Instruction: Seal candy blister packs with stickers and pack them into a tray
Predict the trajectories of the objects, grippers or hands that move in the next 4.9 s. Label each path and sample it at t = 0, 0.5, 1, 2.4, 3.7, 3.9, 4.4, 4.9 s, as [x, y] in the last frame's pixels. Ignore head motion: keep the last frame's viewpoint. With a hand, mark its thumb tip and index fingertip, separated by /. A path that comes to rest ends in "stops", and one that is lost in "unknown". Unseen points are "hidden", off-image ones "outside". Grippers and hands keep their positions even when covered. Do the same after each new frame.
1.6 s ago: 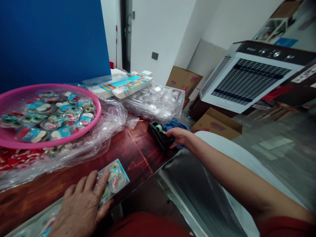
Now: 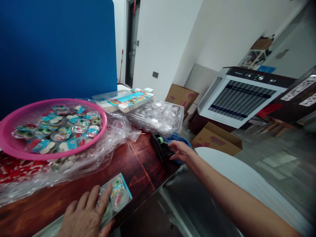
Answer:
small piece of clear tape: hidden [172, 162] [141, 178] [117, 192] [112, 184] [112, 186] [108, 196] [112, 188]
left hand: [104, 215]/[108, 188] [107, 213]/[110, 186] [108, 219]/[115, 186] [112, 220]/[117, 188] [114, 200]/[116, 195] [112, 192]/[119, 184] [113, 201]/[114, 202] [111, 196]/[110, 201]
right hand: [171, 144]/[172, 144] [172, 158]/[175, 159] [143, 180]/[147, 182] [119, 192]/[120, 187] [115, 188]/[112, 183] [118, 190]/[111, 184] [114, 204]/[100, 193] [113, 196]/[111, 187]

